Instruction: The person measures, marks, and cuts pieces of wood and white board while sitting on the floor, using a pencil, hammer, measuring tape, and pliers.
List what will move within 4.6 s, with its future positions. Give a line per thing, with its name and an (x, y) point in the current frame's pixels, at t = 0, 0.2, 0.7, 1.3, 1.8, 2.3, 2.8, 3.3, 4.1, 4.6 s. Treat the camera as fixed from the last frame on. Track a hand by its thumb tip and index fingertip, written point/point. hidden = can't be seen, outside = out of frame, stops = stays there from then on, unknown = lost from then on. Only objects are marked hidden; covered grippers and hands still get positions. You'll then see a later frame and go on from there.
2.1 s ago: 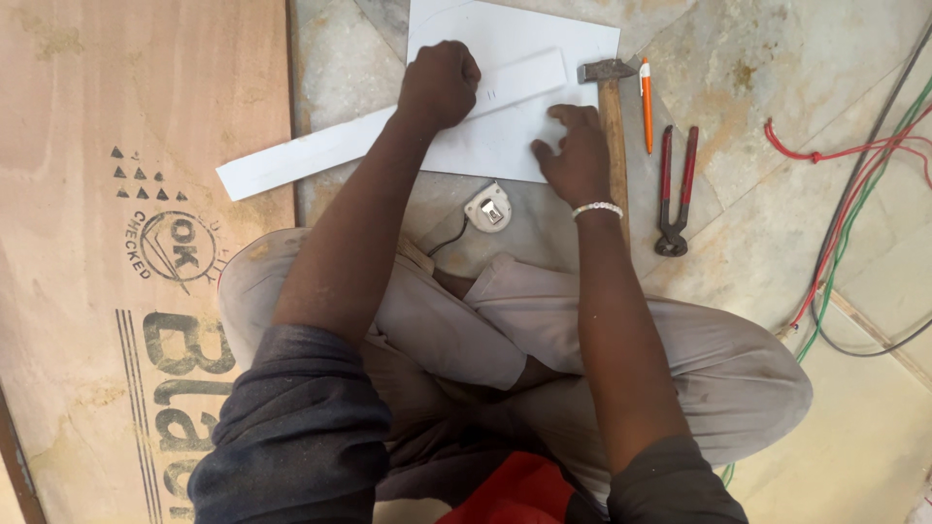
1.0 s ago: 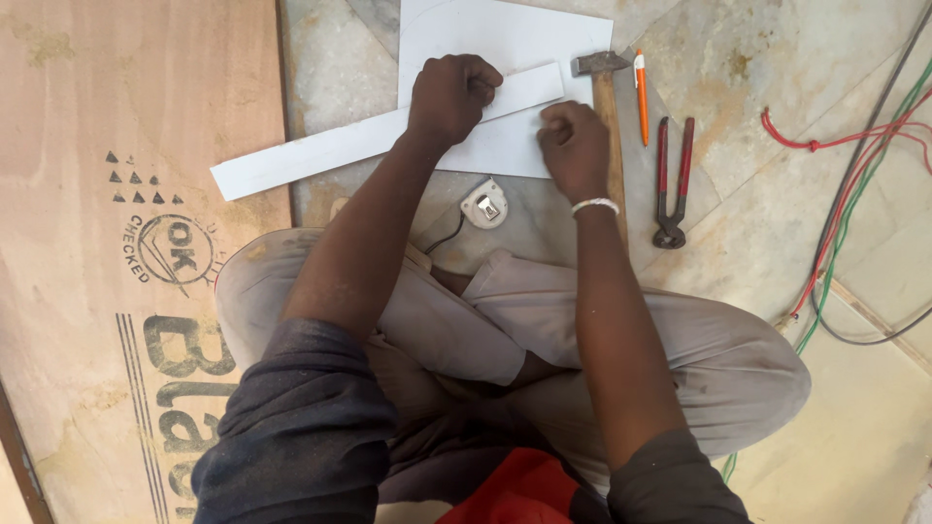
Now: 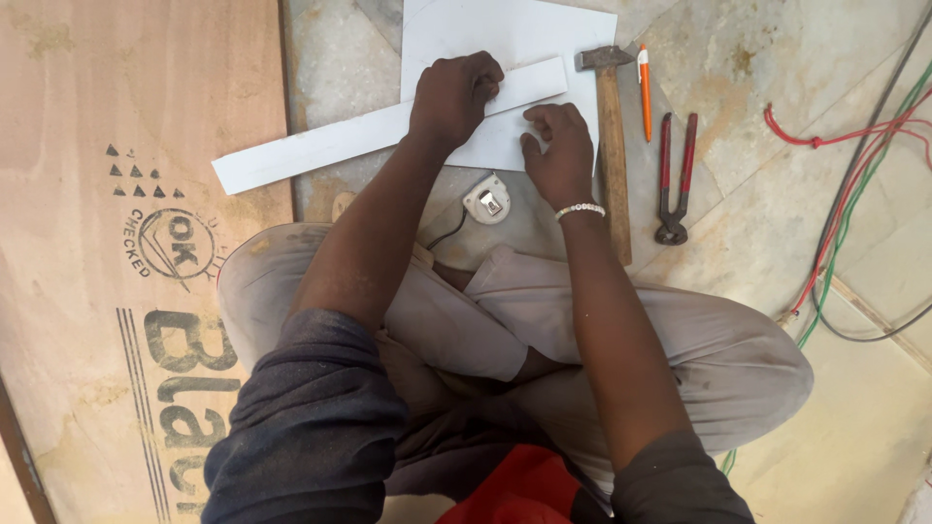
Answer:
wooden-handled hammer: (612, 131) (612, 131) (612, 131) (616, 132) (638, 116) (555, 131) (555, 134) (561, 136) (553, 110) (555, 110)
left hand: (493, 86)/(497, 78) (493, 85)/(496, 77) (495, 88)/(497, 82) (497, 90)/(498, 81) (491, 88)/(494, 75) (485, 101)/(484, 32) (488, 98)/(489, 39) (490, 91)/(489, 40) (475, 109)/(473, 62) (474, 106)/(472, 62)
right hand: (525, 142)/(529, 119) (524, 148)/(530, 126) (529, 140)/(531, 120) (592, 178)/(636, 135) (619, 150)/(643, 120) (572, 195)/(575, 128) (568, 197)/(578, 127) (567, 193)/(578, 125) (563, 178)/(579, 112) (559, 174)/(579, 106)

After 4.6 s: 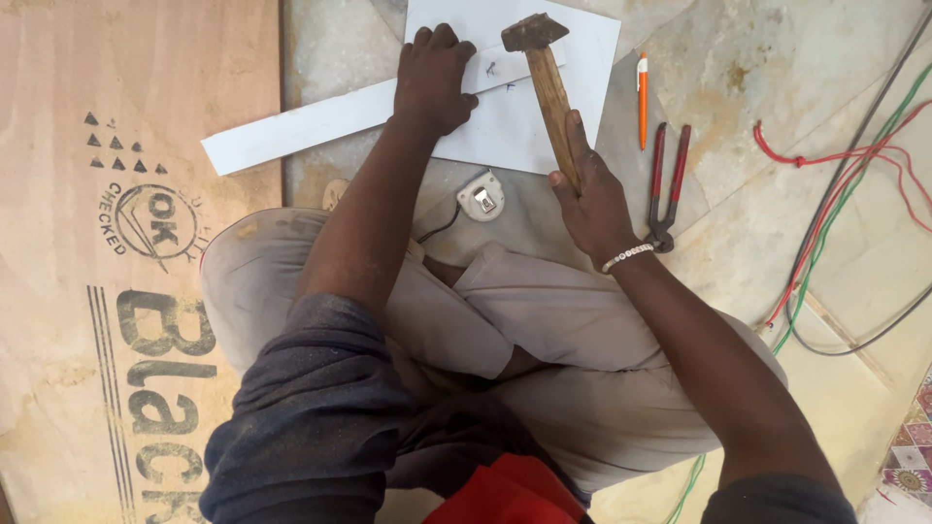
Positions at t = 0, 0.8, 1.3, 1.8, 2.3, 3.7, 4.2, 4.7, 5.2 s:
long white wooden strip: (384, 105) (379, 98) (380, 91) (199, 20) (176, 75) (177, 84) stops
wooden-handled hammer: (556, 111) (591, 60) (563, 88) (512, 103) (356, 65) (357, 61) (331, 25) outside (348, 79)
small metal nail: (491, 67) (491, 67) (482, 45) (381, 40) (258, 35) stops
left hand: (469, 101)/(470, 55) (467, 95)/(466, 49) (468, 81)/(459, 28) outside (279, 60)/(250, 4) (283, 70)/(250, 23) (282, 68)/(254, 20) stops
right hand: (553, 175)/(577, 109) (571, 149)/(621, 79) (556, 159)/(593, 86) (513, 164)/(537, 88) (377, 132)/(391, 60) (384, 144)/(382, 72) (355, 131)/(371, 49) (395, 118)/(421, 78) (388, 134)/(394, 78)

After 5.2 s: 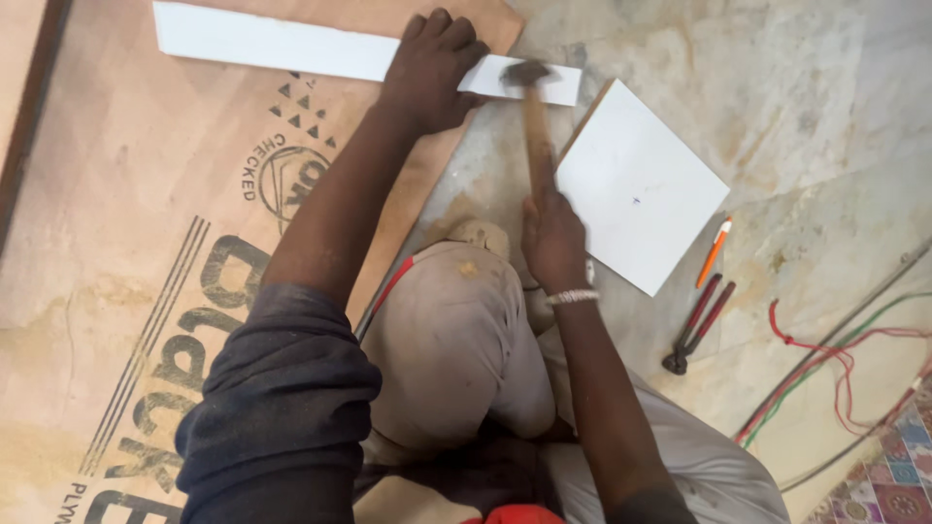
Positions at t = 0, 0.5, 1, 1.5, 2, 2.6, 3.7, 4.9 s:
long white wooden strip: (368, 57) (367, 63) (361, 58) (406, 77) (489, 114) (539, 159) (554, 152) (550, 178)
wooden-handled hammer: (539, 146) (560, 155) (548, 162) (647, 238) (674, 258) (689, 250) (692, 265) (685, 248)
small metal nail: (497, 79) (497, 79) (497, 79) hidden hidden (633, 197) (633, 187) (638, 194)
left hand: (478, 101)/(482, 55) (473, 114)/(482, 71) (472, 106)/(477, 59) (507, 72)/(498, 60) (590, 90)/(574, 82) (595, 208)/(620, 169) (604, 198)/(625, 162) (590, 204)/(602, 173)
right hand: (545, 202)/(575, 163) (542, 191)/(577, 138) (534, 217)/(564, 162) (621, 261)/(671, 224) (650, 273)/(699, 245) (658, 280)/(689, 269) (642, 228)/(660, 198) (650, 270)/(694, 255)

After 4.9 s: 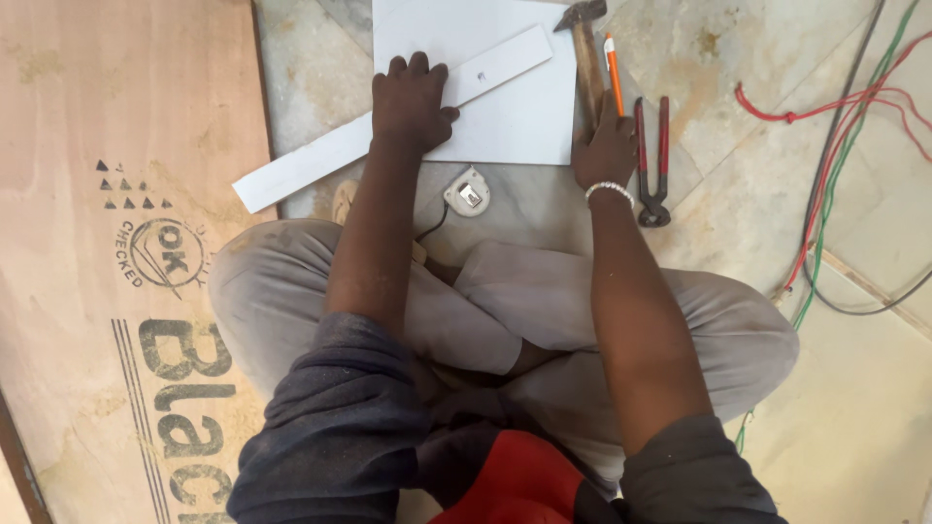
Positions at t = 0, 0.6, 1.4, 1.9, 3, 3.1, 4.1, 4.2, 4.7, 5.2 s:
long white wooden strip: (395, 119) (384, 112) (375, 97) (375, 98) (405, 91) (405, 92) (406, 92) (408, 96) (417, 106) (417, 104)
wooden-handled hammer: (593, 90) (586, 92) (585, 93) (584, 93) (588, 93) (588, 92) (597, 109) stops
small metal nail: (481, 76) (481, 78) (479, 80) (480, 81) (506, 70) (507, 70) (506, 68) (505, 67) (502, 63) (504, 60)
left hand: (450, 116)/(438, 82) (446, 115)/(443, 74) (443, 112)/(436, 73) (441, 111)/(434, 69) (476, 100)/(460, 60) (475, 100)/(460, 60) (472, 102)/(455, 64) (472, 102)/(453, 65) (472, 104)/(452, 67) (453, 117)/(444, 65)
right hand: (582, 136)/(615, 89) (576, 147)/(605, 95) (575, 152)/(605, 96) (576, 155)/(605, 97) (577, 152)/(608, 102) (576, 149)/(607, 101) (529, 132)/(552, 97) (527, 132)/(550, 96) (526, 132)/(548, 100) (530, 124)/(546, 97)

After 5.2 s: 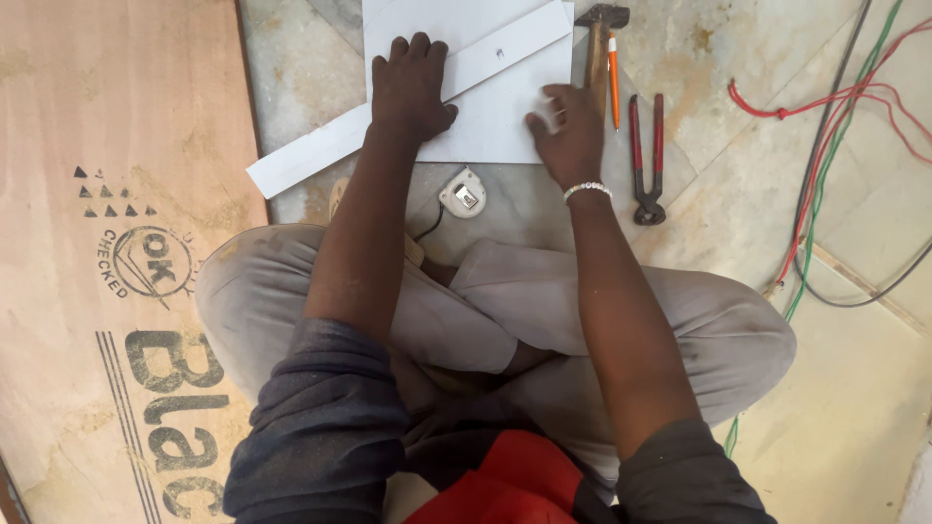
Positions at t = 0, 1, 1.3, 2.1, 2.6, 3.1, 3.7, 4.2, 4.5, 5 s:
long white wooden strip: (411, 100) (414, 97) (408, 103) (399, 113) (392, 119) (392, 119) (346, 79) (333, 81) (335, 71) (335, 71)
white and blue measuring tape: (463, 194) (456, 205) (456, 204) (456, 206) (461, 210) (461, 210) (454, 223) (501, 171) (506, 155) (572, 129)
small metal nail: (499, 52) (497, 37) (495, 49) (487, 61) hidden hidden (477, 88) (460, 85) (448, 83) (448, 83)
left hand: (447, 112)/(437, 59) (450, 101)/(435, 64) (437, 107)/(431, 61) (453, 112)/(427, 57) outside (482, 70)/(472, 5) (400, 96)/(418, 51) (430, 86)/(412, 56) (487, 137)/(481, 158) (461, 107)/(453, 129)
right hand: (527, 119)/(543, 90) (458, 228)/(453, 184) (458, 227)/(454, 184) (458, 226)/(455, 186) (471, 144)/(486, 125) (473, 109)/(463, 90) (460, 246)/(448, 198) (483, 187)/(488, 125) (490, 178)/(497, 133) (537, 142)/(540, 136)

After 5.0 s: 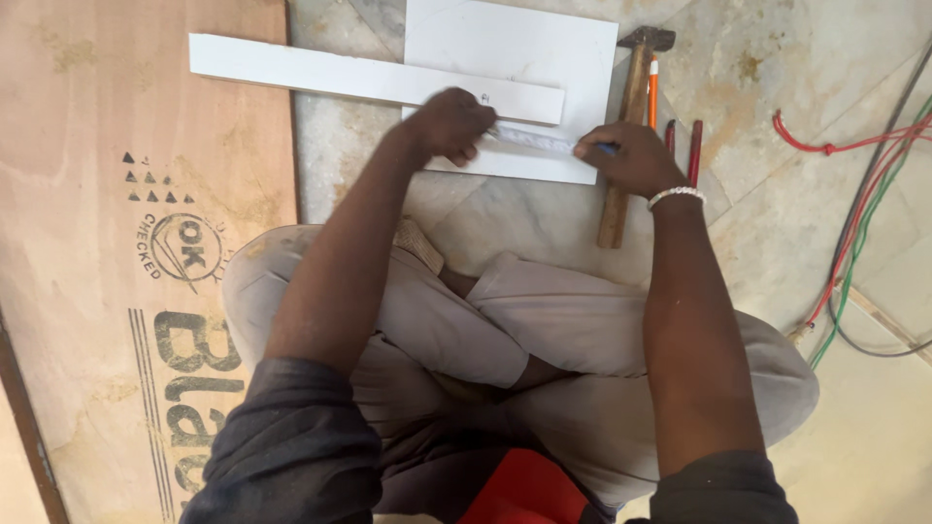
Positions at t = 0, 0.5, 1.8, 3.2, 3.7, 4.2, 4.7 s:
white and blue measuring tape: (606, 150) (602, 118) (614, 114) (606, 112) (609, 112) (614, 112) (607, 121)
left hand: (495, 119)/(486, 140) (460, 96)/(463, 67) (468, 103)/(478, 74) (485, 116)/(487, 94) (485, 114)/(489, 94) (487, 112)/(492, 92) (504, 126)/(505, 104)
right hand: (569, 160)/(572, 154) (580, 124)/(584, 124) (590, 123)/(596, 124) (586, 119)/(592, 120) (587, 117)/(596, 116) (589, 119)/(596, 119) (579, 131)/(583, 117)

